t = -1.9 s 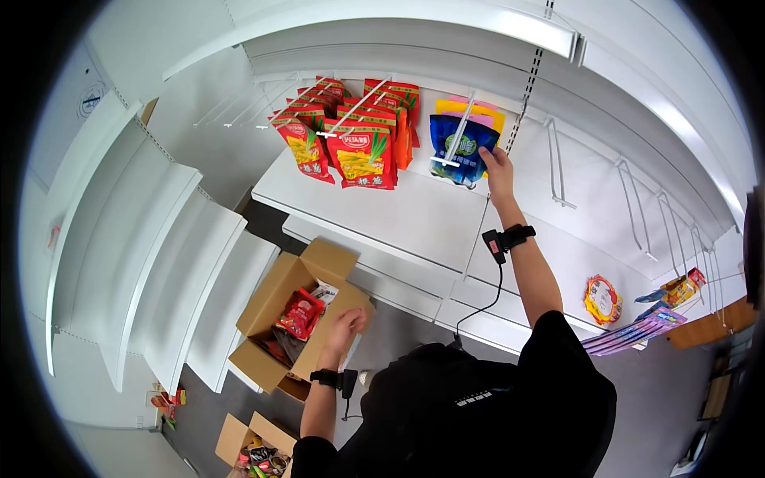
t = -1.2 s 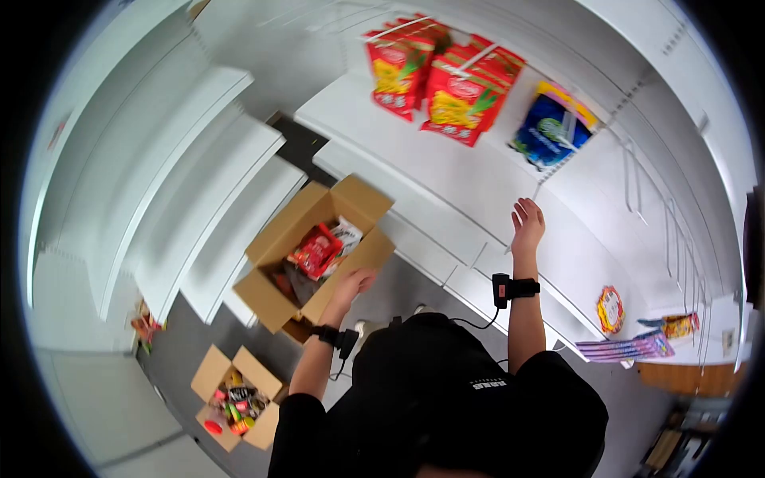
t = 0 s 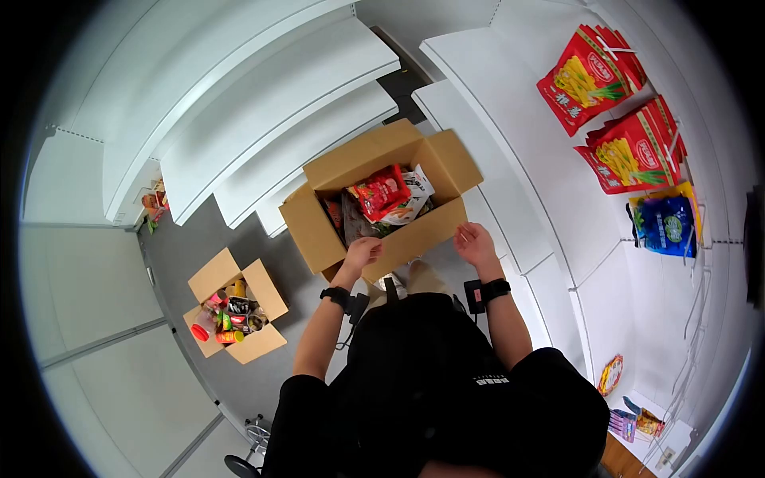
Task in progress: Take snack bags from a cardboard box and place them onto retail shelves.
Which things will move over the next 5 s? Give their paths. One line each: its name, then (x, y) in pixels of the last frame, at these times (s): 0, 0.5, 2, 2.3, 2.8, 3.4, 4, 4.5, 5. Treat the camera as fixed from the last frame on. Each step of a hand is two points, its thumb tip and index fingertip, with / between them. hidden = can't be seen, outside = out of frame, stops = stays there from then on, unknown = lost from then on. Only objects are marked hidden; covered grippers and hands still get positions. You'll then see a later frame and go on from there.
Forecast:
red candy bag: (381, 192) (381, 192) (382, 185) (386, 188) (404, 208) (426, 210) (500, 211) (567, 233) (608, 264)
left hand: (377, 240)/(381, 242) (368, 217)/(372, 221) (370, 187)/(373, 187) (361, 196)/(367, 194) (358, 244)/(366, 244) (376, 254)/(383, 251) (445, 244)/(451, 244) (516, 258)/(519, 258) (561, 276)/(561, 276)
right hand: (469, 222)/(463, 223) (447, 214)/(441, 218) (438, 205)/(431, 212) (420, 197)/(403, 209) (428, 209)/(413, 200) (448, 222)/(445, 203) (530, 236)/(526, 217) (592, 256)/(589, 241) (623, 280)/(621, 269)

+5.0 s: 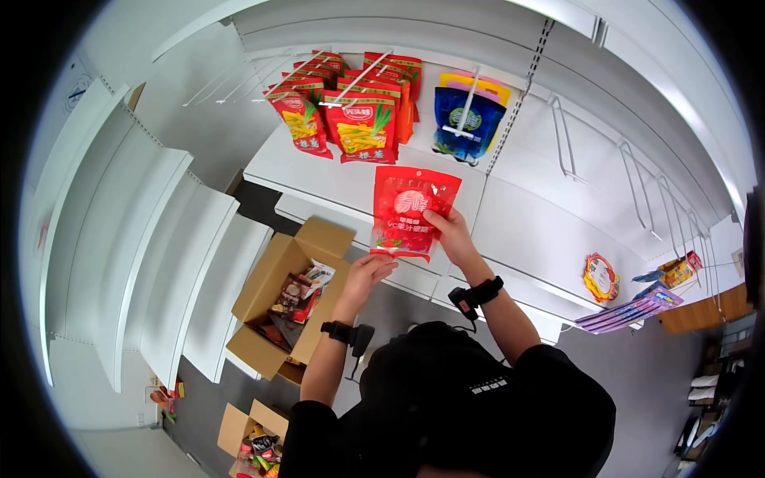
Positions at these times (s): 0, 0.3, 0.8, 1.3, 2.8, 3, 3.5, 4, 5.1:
red candy bag: (412, 213) (440, 193) (444, 179) (449, 167) (463, 132) stops
left hand: (382, 258)/(390, 258) (391, 253)/(398, 250) (384, 259)/(390, 257) (383, 260)/(389, 258) (360, 274)/(367, 270) (356, 278)/(362, 275) (328, 290)/(338, 287) (291, 321)/(300, 319) (277, 327)/(283, 327)
right hand: (429, 211)/(423, 204) (459, 193)/(454, 186) (464, 179)/(460, 173) (468, 168)/(465, 163) (476, 133)/(475, 125) (477, 142)/(475, 136) (479, 192)/(480, 184) (376, 243)/(374, 241) (319, 295)/(317, 299)

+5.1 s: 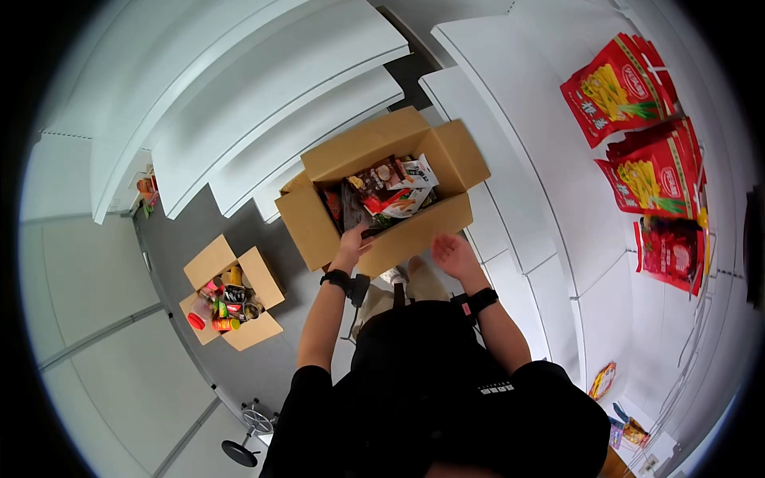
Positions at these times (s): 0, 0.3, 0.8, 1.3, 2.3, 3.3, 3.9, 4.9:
brown and clear candy bag: (375, 178) (375, 178) (375, 178) (374, 178) (394, 181) (458, 232) (458, 235) (589, 273)
left hand: (365, 225)/(367, 225) (364, 202)/(366, 207) (362, 184)/(362, 191) (360, 182)/(360, 186) (392, 185)/(395, 187) (420, 276)/(428, 272) (395, 281)/(405, 279) (491, 278)/(494, 272)
right hand: (448, 235)/(441, 236) (455, 224)/(447, 226) (474, 208)/(465, 211) (485, 211)/(477, 214) (459, 223)/(449, 227) (479, 246)/(476, 242) (479, 257)/(479, 237) (601, 301)/(608, 285)

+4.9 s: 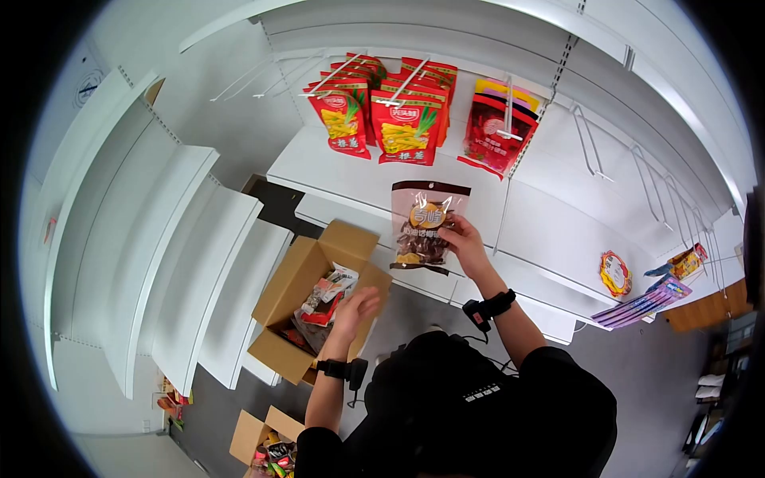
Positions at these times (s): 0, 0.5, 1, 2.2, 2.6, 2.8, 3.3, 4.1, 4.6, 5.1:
brown and clear candy bag: (427, 226) (483, 183) (488, 177) (493, 148) stops
left hand: (362, 292)/(370, 289) (385, 281)/(391, 278) (394, 279)/(401, 276) (400, 286)/(406, 285) (401, 290)/(406, 289) (397, 293)/(403, 292) (381, 300)/(390, 298) (327, 344)/(335, 341) (314, 350)/(323, 348) (309, 333)/(315, 333)
right hand: (442, 230)/(442, 216) (500, 190)/(502, 175) (507, 184)/(508, 171) (508, 151)/(509, 145) (509, 152)/(510, 147) (511, 158)/(510, 153) (518, 202)/(515, 201) (424, 249)/(421, 249) (393, 272)/(391, 273) (373, 270)/(371, 272)

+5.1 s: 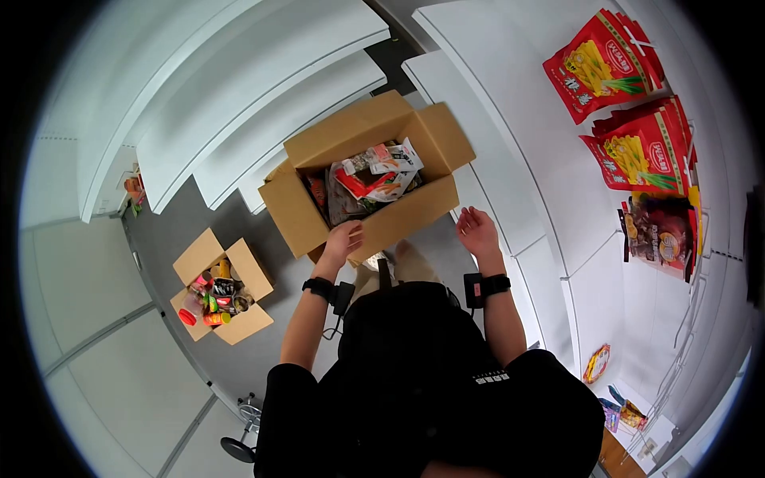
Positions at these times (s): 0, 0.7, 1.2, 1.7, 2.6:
left hand: (355, 221)/(361, 224) (358, 173)/(360, 177) (351, 166)/(353, 172) (344, 165)/(346, 163) (350, 156)/(356, 158)
right hand: (476, 211)/(471, 210) (475, 192)/(470, 192) (486, 199)/(481, 201) (492, 205)/(486, 206) (498, 232)/(492, 232)

